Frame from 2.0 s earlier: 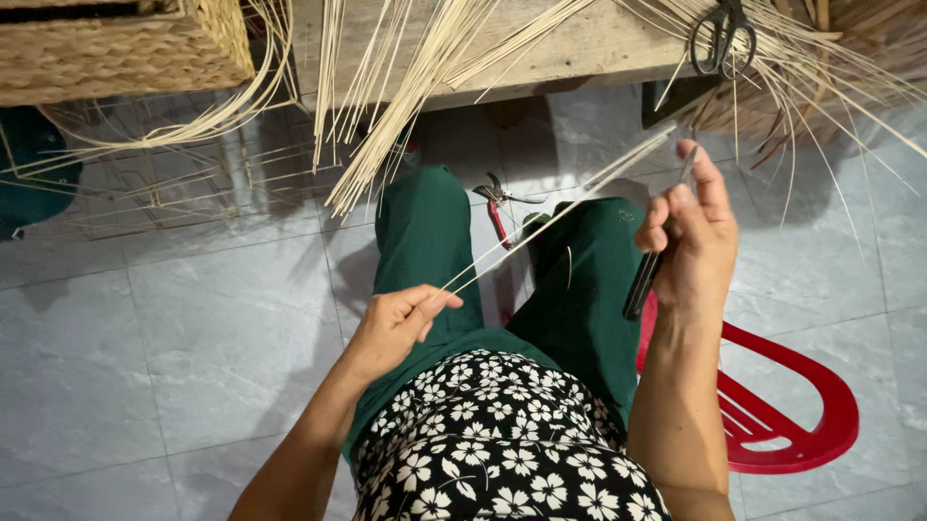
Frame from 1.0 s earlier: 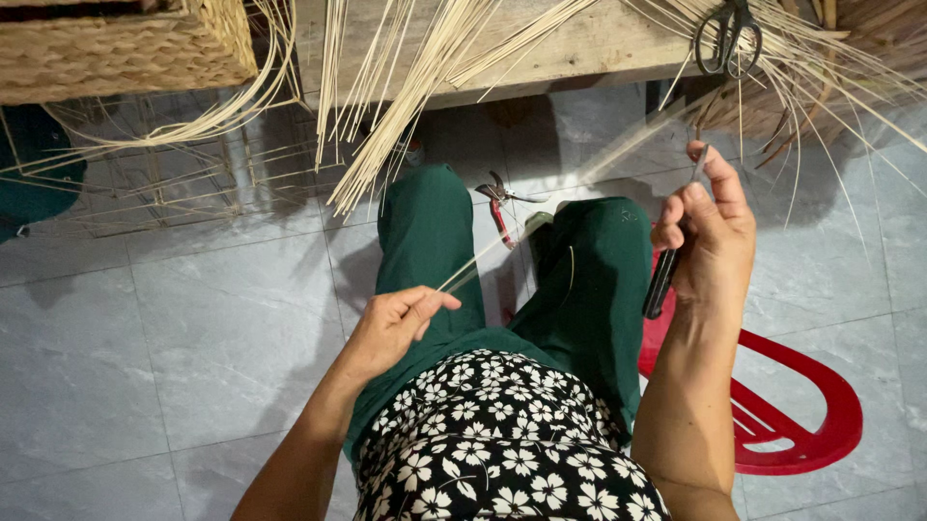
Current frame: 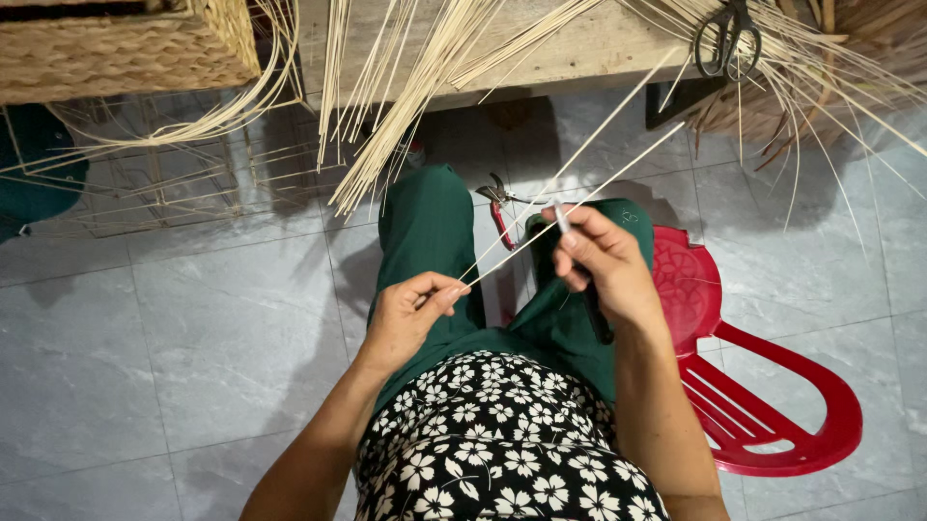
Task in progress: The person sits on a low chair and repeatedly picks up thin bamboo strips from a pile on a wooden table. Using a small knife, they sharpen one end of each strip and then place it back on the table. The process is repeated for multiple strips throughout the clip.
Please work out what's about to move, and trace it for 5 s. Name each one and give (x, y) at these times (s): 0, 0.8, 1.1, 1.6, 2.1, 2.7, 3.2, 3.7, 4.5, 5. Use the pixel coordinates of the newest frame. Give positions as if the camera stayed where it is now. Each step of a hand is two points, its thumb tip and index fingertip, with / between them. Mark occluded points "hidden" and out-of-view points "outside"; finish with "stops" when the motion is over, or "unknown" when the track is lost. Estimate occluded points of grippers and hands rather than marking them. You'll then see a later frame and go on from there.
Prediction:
small black-handled knife: (582, 272) (610, 259) (592, 257) (588, 268) (589, 261) (593, 262) (590, 263) stops
pair of thin bamboo strips: (558, 200) (510, 174) (428, 151) hidden hidden hidden hidden hidden hidden hidden
thin bamboo strip: hidden hidden hidden hidden hidden hidden hidden hidden (572, 32) (549, 101)
left hand: (456, 291)/(467, 288) (434, 287)/(444, 286) (397, 225)/(409, 215) (370, 104)/(373, 92) (369, 106)/(375, 105) (344, 79)/(343, 74) (372, 94)/(368, 86) (423, 75)/(419, 65) (508, 112)/(507, 99) (500, 199)/(512, 187)
right hand: (565, 233)/(548, 217) (597, 215)/(592, 179) (584, 221)/(570, 202) (583, 230)/(565, 207) (590, 225)/(566, 205) (596, 224)/(569, 204) (594, 225)/(566, 205) (594, 225)/(565, 206) (588, 227)/(558, 209) (577, 223)/(561, 210)

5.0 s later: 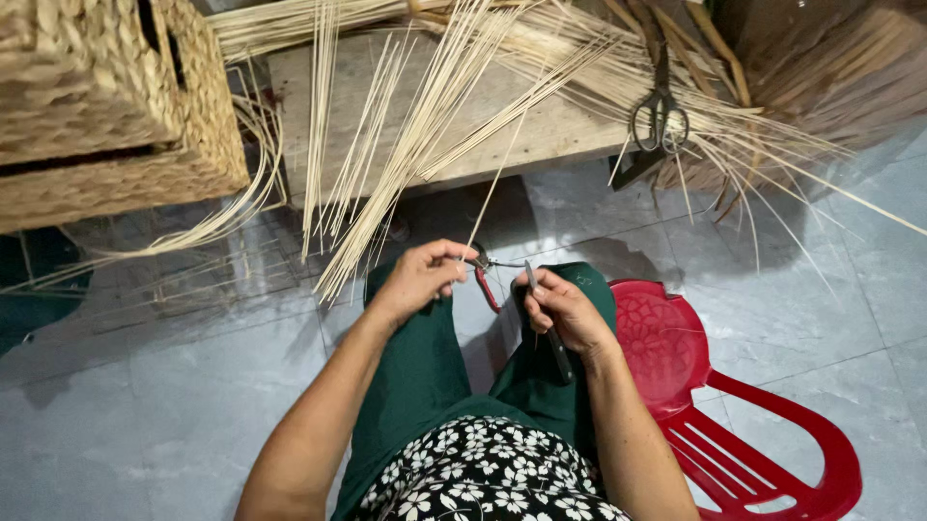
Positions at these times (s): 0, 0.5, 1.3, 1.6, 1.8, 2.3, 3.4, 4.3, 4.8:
small black-handled knife: (547, 323) (535, 320) (540, 328) (553, 311) (525, 337) (507, 354) (574, 269) (603, 228) (494, 298)
thin bamboo strip: (495, 181) (531, 254) (542, 260) (543, 260) (560, 221) (590, 231) (508, 267) (434, 266) (491, 238)
left hand: (461, 272)/(471, 259) (438, 347)/(445, 337) (395, 324)/(396, 314) (429, 348)/(432, 334) (438, 344)/(445, 328) (442, 359)/(440, 351) (354, 396)/(358, 386) (317, 399)/(319, 391) (416, 372)/(418, 365)
right hand: (535, 288)/(520, 276) (516, 288)/(502, 265) (545, 279)/(529, 255) (553, 274)/(542, 242) (512, 307)/(498, 275) (490, 327)/(473, 318) (568, 228)/(557, 221) (604, 181)/(590, 172) (478, 262)/(473, 268)

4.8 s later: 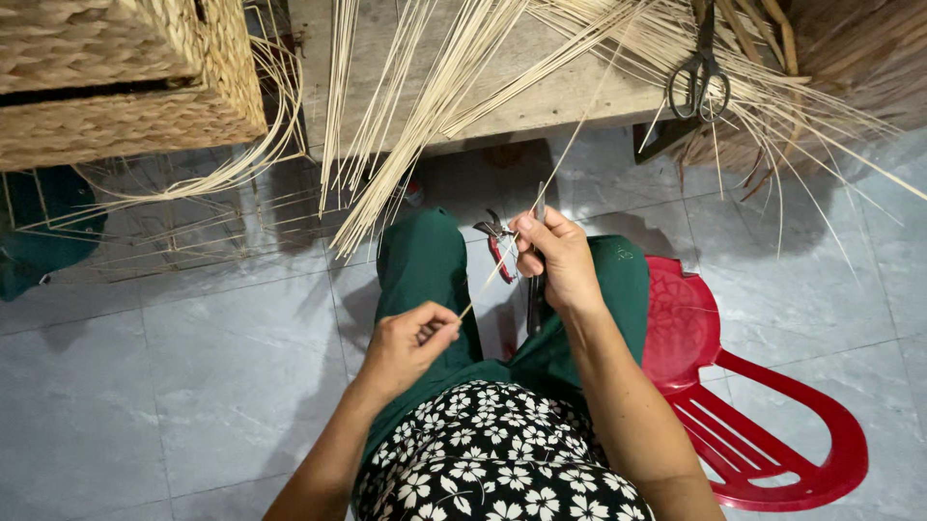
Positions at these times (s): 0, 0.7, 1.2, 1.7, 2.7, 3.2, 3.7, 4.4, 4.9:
small black-handled knife: (537, 258) (550, 277) (574, 258) (539, 311) (609, 236) (531, 296) (594, 245) (529, 298) (586, 259)
thin bamboo strip: (539, 195) (485, 190) (346, 302) (497, 265) (452, 274) (478, 260) (463, 277) (482, 274) (452, 280)
left hand: (453, 326)/(454, 320) (512, 289)/(509, 276) (468, 275)/(462, 270) (485, 278)/(484, 270) (436, 290)/(439, 288) (469, 272)/(471, 273) (453, 286)/(460, 286) (472, 286)/(484, 289) (443, 290)/(454, 292)
right hand: (525, 219)/(518, 226) (519, 263)/(513, 264) (545, 256)/(544, 237) (519, 281)/(498, 255) (603, 192)/(602, 153) (506, 264)/(485, 237) (593, 195)/(580, 169) (506, 267)/(484, 254) (584, 208)/(568, 179)

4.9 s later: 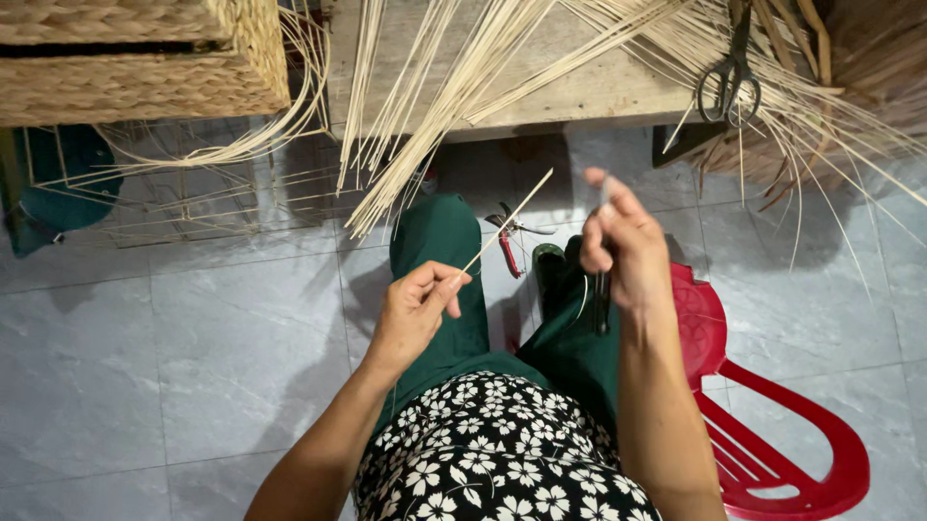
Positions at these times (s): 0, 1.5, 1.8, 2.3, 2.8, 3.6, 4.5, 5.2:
small black-handled knife: (604, 256) (585, 282) (581, 281) (579, 284) (578, 282) (579, 279) (587, 308) (624, 292)
thin bamboo strip: hidden hidden hidden hidden hidden (596, 37) (682, 193) (562, 281)
left hand: (457, 279)/(468, 281) (349, 96)/(348, 95) (404, 91)/(399, 86) (495, 113)/(498, 108) (506, 115)/(503, 108) (527, 130)/(539, 119) (531, 288)/(537, 280) (453, 332)/(472, 335)
right hand: (605, 205)/(591, 175) (581, 240)/(562, 224) (576, 240)/(559, 228) (571, 244)/(554, 231) (569, 243)/(552, 230) (583, 234)/(562, 220) (583, 276)/(570, 232) (641, 239)/(623, 232)

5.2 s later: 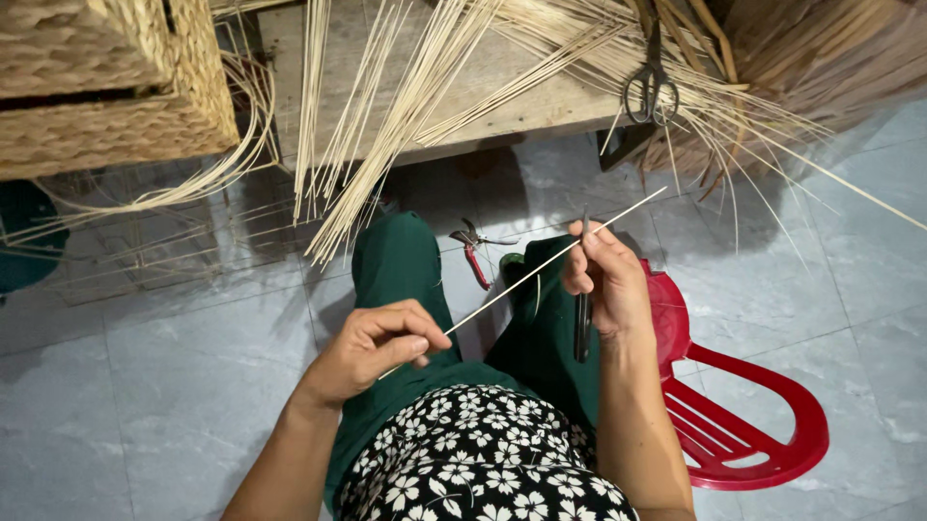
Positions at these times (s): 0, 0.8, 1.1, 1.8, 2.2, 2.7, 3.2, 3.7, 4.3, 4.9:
small black-handled knife: (584, 287) (544, 316) (548, 308) (606, 285) (579, 298) (601, 323) (601, 340) (589, 357) (582, 356) (578, 356)
thin bamboo strip: (524, 281) (463, 248) (477, 253) (535, 260) (542, 281) (583, 268) (586, 263) (566, 266) (564, 268) (559, 270)
left hand: (424, 341)/(443, 342) (403, 247)/(404, 229) (352, 238)/(348, 225) (324, 249)/(293, 222) (555, 297)/(562, 260) (667, 272)/(700, 238) (587, 277)/(595, 243) (565, 277)/(571, 247) (558, 277)/(566, 253) (550, 278)/(559, 253)
right hand: (593, 235)/(576, 231) (528, 277)/(509, 263) (548, 267)/(535, 226) (629, 242)/(608, 241) (568, 264)/(557, 273) (616, 271)/(591, 273) (625, 295)/(619, 241) (612, 296)/(590, 248) (601, 296)/(584, 259) (596, 295)/(581, 260)

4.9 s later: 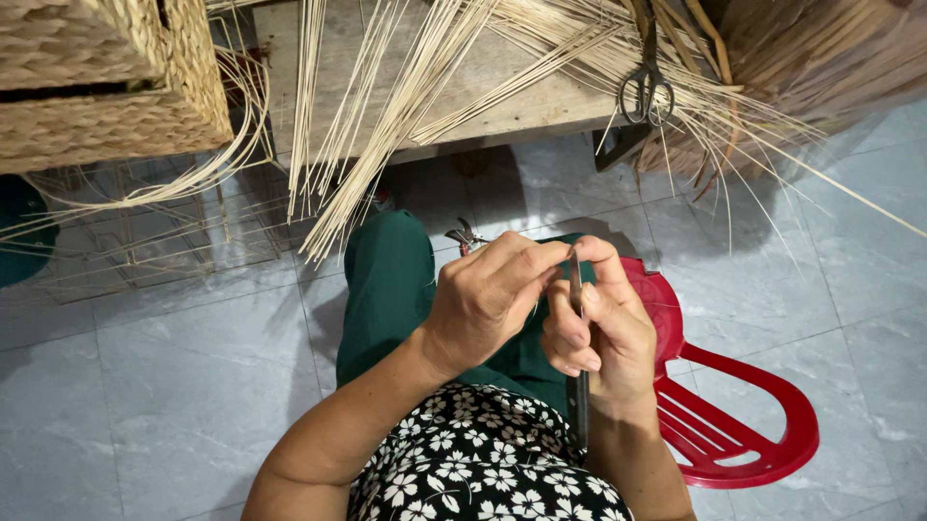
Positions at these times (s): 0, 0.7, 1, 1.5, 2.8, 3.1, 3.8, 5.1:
small black-handled knife: (578, 350) (556, 353) (546, 347) (579, 315) (555, 315) (550, 311) (542, 303) (540, 296)
thin bamboo strip: (559, 263) (522, 286) (530, 266) (527, 248) (535, 260) (536, 258) (509, 300) (508, 297)
left hand: (550, 272)/(560, 246) (541, 272)/(557, 261) (528, 271)/(539, 265) (531, 254)/(534, 234) (533, 255)/(536, 235) (528, 254)/(536, 233) (519, 248)/(531, 230) (523, 235)/(521, 227)
right hand: (596, 289)/(581, 254) (564, 297)/(549, 232) (556, 296)/(525, 249) (596, 285)/(584, 230) (568, 291)/(559, 241) (561, 284)/(554, 239) (552, 270)/(540, 235) (550, 259)/(540, 225)

